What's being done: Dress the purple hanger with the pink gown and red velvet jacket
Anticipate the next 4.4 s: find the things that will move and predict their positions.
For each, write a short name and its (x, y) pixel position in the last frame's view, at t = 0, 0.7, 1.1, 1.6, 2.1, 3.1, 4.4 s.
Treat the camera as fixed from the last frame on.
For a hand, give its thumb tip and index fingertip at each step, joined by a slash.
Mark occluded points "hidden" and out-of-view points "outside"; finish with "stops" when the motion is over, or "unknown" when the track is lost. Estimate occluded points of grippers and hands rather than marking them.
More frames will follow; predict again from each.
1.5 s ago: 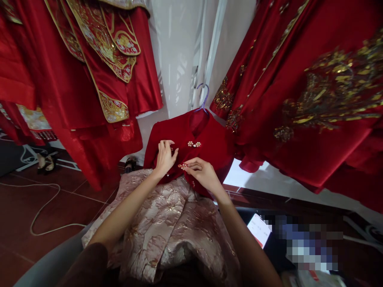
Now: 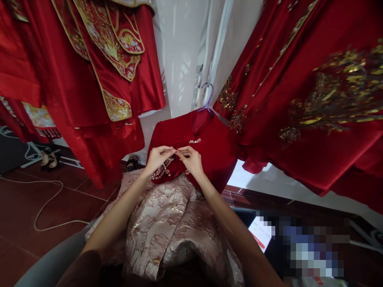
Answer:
left hand: (175, 152)/(175, 151) (174, 155)/(174, 154) (182, 173)/(177, 158) (182, 180)/(174, 163) (180, 168)/(168, 155) (169, 172)/(168, 172) (172, 175)/(172, 173)
right hand: (178, 153)/(179, 151) (179, 152)/(179, 151) (185, 167)/(186, 162) (183, 176)/(186, 171) (188, 179)/(191, 177) (193, 171)/(194, 170) (179, 174)/(181, 172)

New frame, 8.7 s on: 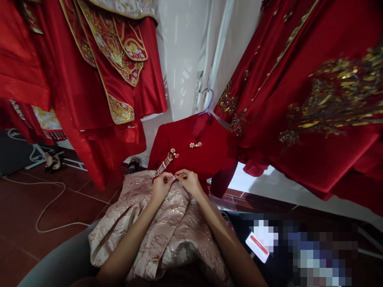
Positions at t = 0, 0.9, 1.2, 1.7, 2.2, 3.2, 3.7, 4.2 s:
red velvet jacket: (194, 149) (194, 149) (194, 149) (194, 149) (194, 149) (198, 148) (197, 149) (206, 152)
left hand: (175, 179)/(173, 178) (176, 179)/(173, 178) (173, 178)/(173, 179) (176, 176)/(176, 175) (185, 176)/(186, 178) (178, 156)/(179, 155) (181, 153)/(182, 154) (203, 147)/(200, 145)
right hand: (177, 177)/(176, 175) (178, 177)/(175, 175) (177, 177)/(175, 176) (179, 176)/(177, 174) (184, 181)/(185, 174) (191, 180)/(192, 177) (191, 181)/(192, 178) (195, 187)/(197, 182)

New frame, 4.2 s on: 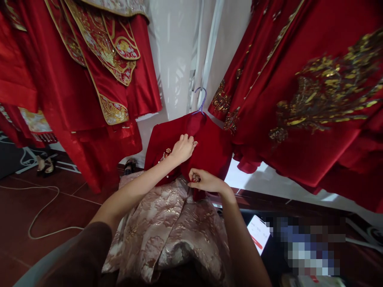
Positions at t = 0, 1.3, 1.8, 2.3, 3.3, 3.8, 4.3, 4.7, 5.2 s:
red velvet jacket: (196, 151) (191, 131) (192, 137) (197, 155) (146, 170) stops
pink brocade gown: (170, 222) (170, 222) (170, 222) (171, 215) (173, 204) (172, 212) stops
left hand: (196, 146)/(194, 144) (169, 140)/(168, 122) (153, 128)/(155, 126) (146, 165)/(147, 164) (152, 130)/(153, 135) (186, 148)/(186, 150) (189, 152)/(189, 156) (185, 152)/(184, 156) (180, 150)/(181, 153)
right hand: (189, 186)/(192, 181) (203, 131)/(217, 131) (211, 133)/(222, 142) unknown

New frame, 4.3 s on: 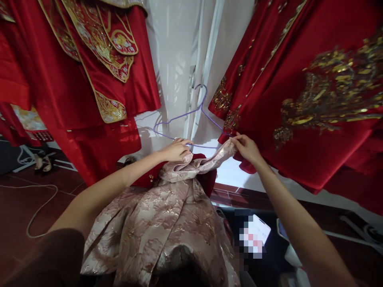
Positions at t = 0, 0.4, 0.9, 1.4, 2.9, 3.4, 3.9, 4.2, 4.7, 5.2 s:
pink brocade gown: (170, 214) (168, 214) (168, 213) (168, 213) (169, 207) stops
left hand: (189, 152)/(188, 156) (184, 152)/(183, 157) (179, 150)/(180, 153) (179, 150)/(180, 154) (155, 126)/(157, 130) (146, 133)/(147, 136) (145, 127)/(148, 130) (148, 127)/(150, 130) (163, 123)/(161, 125) (153, 142)/(153, 140)
right hand: (231, 139)/(231, 140) (237, 144)/(237, 145) (239, 144)/(240, 145) (240, 144)/(241, 145) (227, 124)/(228, 129) (227, 124)/(228, 128) (227, 125)/(228, 129) stops

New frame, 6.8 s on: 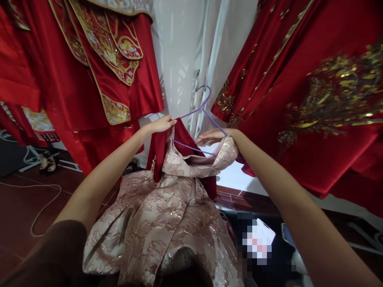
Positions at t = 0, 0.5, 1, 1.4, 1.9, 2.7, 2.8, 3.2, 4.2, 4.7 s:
red velvet jacket: (180, 140) (180, 141) (181, 141) (185, 144) (196, 139) (199, 142) (199, 142) (199, 141) (194, 141) (195, 137)

